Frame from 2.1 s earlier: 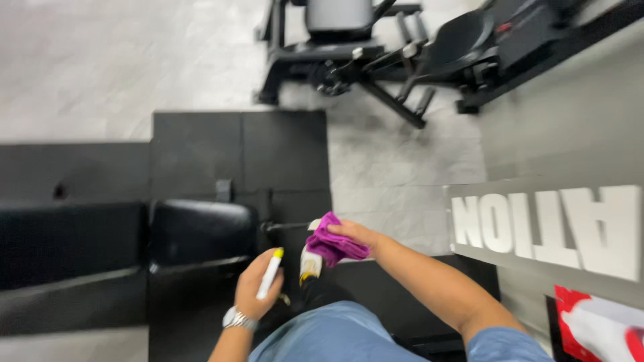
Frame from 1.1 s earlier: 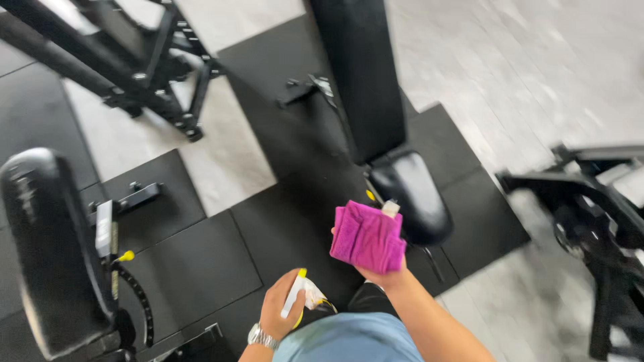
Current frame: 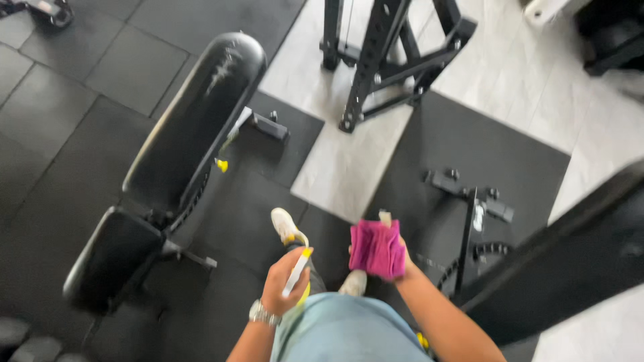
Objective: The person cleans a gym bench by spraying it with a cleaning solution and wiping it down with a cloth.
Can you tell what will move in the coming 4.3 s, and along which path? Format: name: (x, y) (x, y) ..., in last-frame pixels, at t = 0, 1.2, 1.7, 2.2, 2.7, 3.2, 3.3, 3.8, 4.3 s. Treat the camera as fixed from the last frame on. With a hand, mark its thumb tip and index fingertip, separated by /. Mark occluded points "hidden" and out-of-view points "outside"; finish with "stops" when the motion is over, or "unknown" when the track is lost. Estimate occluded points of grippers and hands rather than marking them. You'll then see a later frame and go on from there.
magenta cleaning cloth: (377, 248) (310, 68) (335, 11) outside outside outside outside outside outside
yellow and white spray bottle: (297, 276) (257, 89) (279, 4) outside outside outside outside outside outside
left hand: (307, 273)/(311, 255) (265, 93)/(267, 79) (290, 5)/outside outside outside outside outside outside outside
right hand: (378, 221)/(357, 220) (322, 51)/(303, 57) outside/(325, 5) outside outside outside outside outside outside

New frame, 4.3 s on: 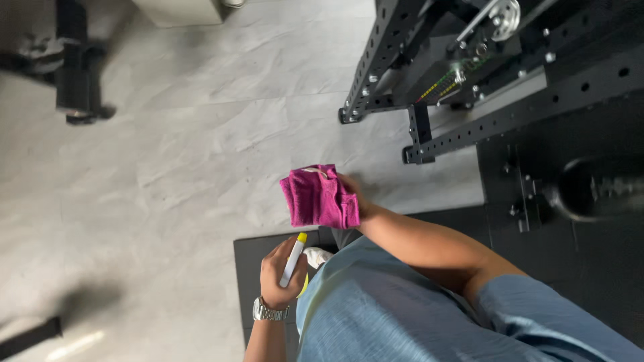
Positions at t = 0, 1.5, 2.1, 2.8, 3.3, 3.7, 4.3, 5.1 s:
magenta cleaning cloth: (320, 197) (279, 9) outside outside hidden hidden hidden outside
yellow and white spray bottle: (294, 262) (225, 26) outside outside outside outside outside outside
left hand: (303, 261)/(305, 249) (225, 37)/(241, 24) outside outside outside outside outside outside
right hand: (342, 167)/(324, 163) (301, 0)/outside outside outside unknown

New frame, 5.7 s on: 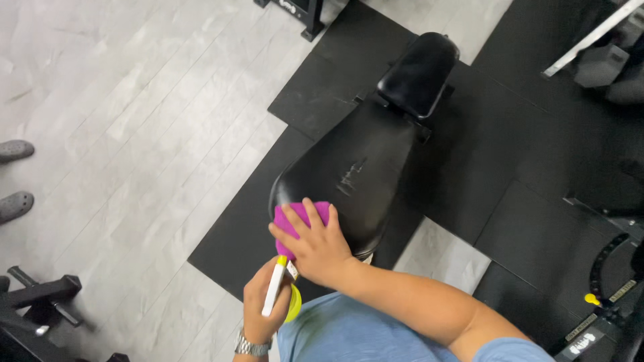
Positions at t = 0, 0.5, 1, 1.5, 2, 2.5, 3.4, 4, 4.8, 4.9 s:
magenta cleaning cloth: (300, 225) (298, 214) (301, 199) (305, 187) (300, 192) (301, 182) (309, 174) (325, 151) (297, 180) (293, 198)
yellow and white spray bottle: (277, 289) (251, 264) (252, 259) (246, 250) (257, 247) (242, 250) (265, 196) (273, 221) (261, 238) (261, 249)
left hand: (284, 291)/(293, 276) (258, 270)/(264, 244) (257, 268)/(267, 245) (255, 255)/(259, 232) (265, 252)/(268, 229) (248, 253)/(254, 231) (273, 188)/(266, 172) (281, 216)/(272, 198) (269, 231)/(261, 214) (269, 241)/(262, 223)
right hand: (290, 256)/(272, 231) (295, 245)/(275, 213) (295, 228)/(287, 203) (288, 201)/(288, 189) (289, 208)/(287, 205) (290, 194)/(303, 195) (297, 184)/(301, 189) (315, 158)/(320, 167) (290, 187)/(295, 197) (288, 213)/(288, 210)

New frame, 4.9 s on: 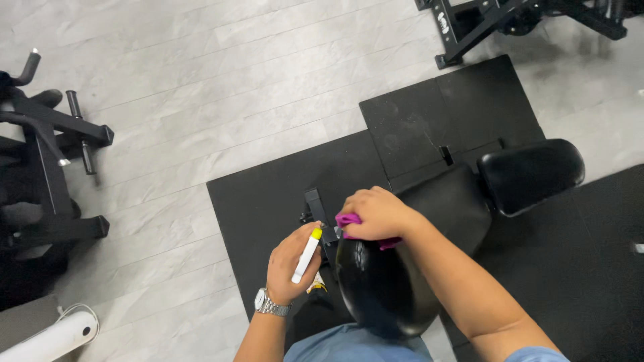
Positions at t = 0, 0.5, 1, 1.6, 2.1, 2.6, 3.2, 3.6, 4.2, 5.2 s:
magenta cleaning cloth: (358, 223) (351, 252) (381, 316) (409, 310) (433, 304) (414, 315) (427, 290) (443, 267) (444, 286) (371, 262)
yellow and white spray bottle: (307, 255) (303, 291) (335, 356) outside outside outside outside outside outside (296, 325)
left hand: (318, 254)/(323, 233) (316, 291)/(318, 269) (344, 352)/(343, 331) outside outside/(363, 359) outside outside outside/(461, 347) outside/(414, 349) (309, 327)/(316, 301)
right hand: (346, 235)/(344, 229) (340, 295)/(335, 276) (365, 344)/(355, 323) (374, 318)/(413, 311) (437, 290)/(424, 283) (430, 301)/(412, 297) (439, 272)/(415, 267) (456, 251)/(431, 244) (452, 271)/(432, 260) (350, 284)/(358, 248)

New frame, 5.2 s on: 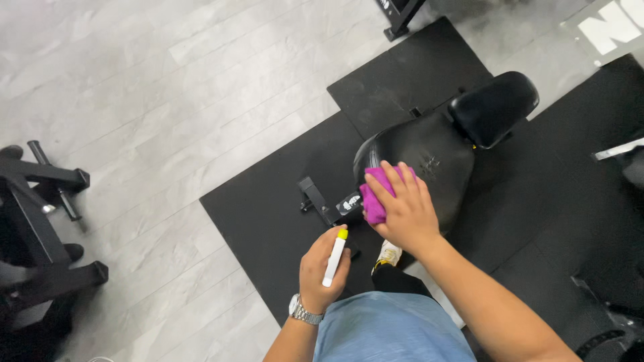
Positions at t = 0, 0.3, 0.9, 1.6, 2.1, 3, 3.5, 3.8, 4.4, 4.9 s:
magenta cleaning cloth: (383, 192) (363, 170) (381, 146) (371, 167) (377, 145) (390, 133) (413, 203) (422, 166) (408, 153) (429, 175)
yellow and white spray bottle: (335, 258) (326, 247) (339, 165) (352, 152) (353, 148) (369, 257) (367, 280) (376, 280) (377, 283) (380, 288)
left hand: (347, 256)/(347, 234) (336, 243)/(336, 223) (350, 163)/(350, 142) (377, 159)/(373, 137) (374, 153)/(365, 131) (380, 252)/(372, 233) (376, 276)/(372, 256) (390, 277)/(384, 258) (392, 280)/(386, 261) (394, 285)/(387, 265)
right hand: (369, 219)/(369, 182) (352, 200)/(345, 178) (384, 148)/(371, 153) (366, 176)/(355, 158) (370, 148)/(365, 146) (390, 142)/(381, 124) (417, 227)/(405, 202) (417, 168)/(411, 148) (403, 159)/(400, 141) (426, 174)/(427, 155)

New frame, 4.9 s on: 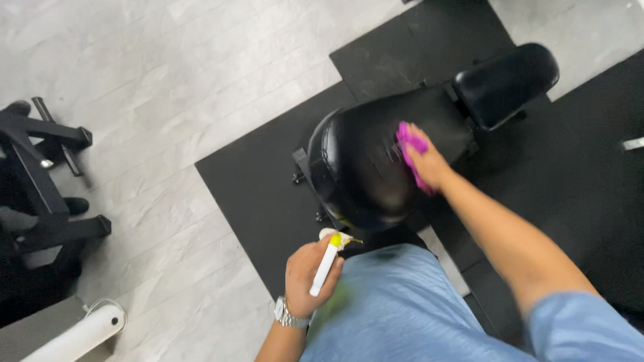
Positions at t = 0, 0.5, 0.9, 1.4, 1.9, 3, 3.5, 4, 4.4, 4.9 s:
magenta cleaning cloth: (413, 152) (405, 188) (347, 174) (376, 113) (377, 181) (376, 150) (361, 110) (393, 138) (394, 176) (369, 182)
yellow and white spray bottle: (326, 265) (332, 267) (342, 267) (344, 271) (347, 271) (352, 272) (347, 270) (339, 272) (359, 271) (381, 258)
left hand: (340, 264)/(338, 243) (346, 264)/(349, 258) (356, 266)/(356, 246) (358, 268)/(357, 247) (363, 270)/(361, 247) (366, 272)/(364, 251) (362, 269)/(357, 246) (353, 269)/(350, 247) (374, 268)/(370, 245) (393, 249)/(377, 231)
right hand: (409, 150)/(413, 130) (408, 195)/(399, 171) (349, 200)/(334, 174) (373, 115)/(367, 102) (380, 191)/(369, 166) (378, 164)/(370, 138) (357, 115)/(356, 92) (391, 148)/(388, 124) (398, 200)/(382, 176) (379, 199)/(361, 188)

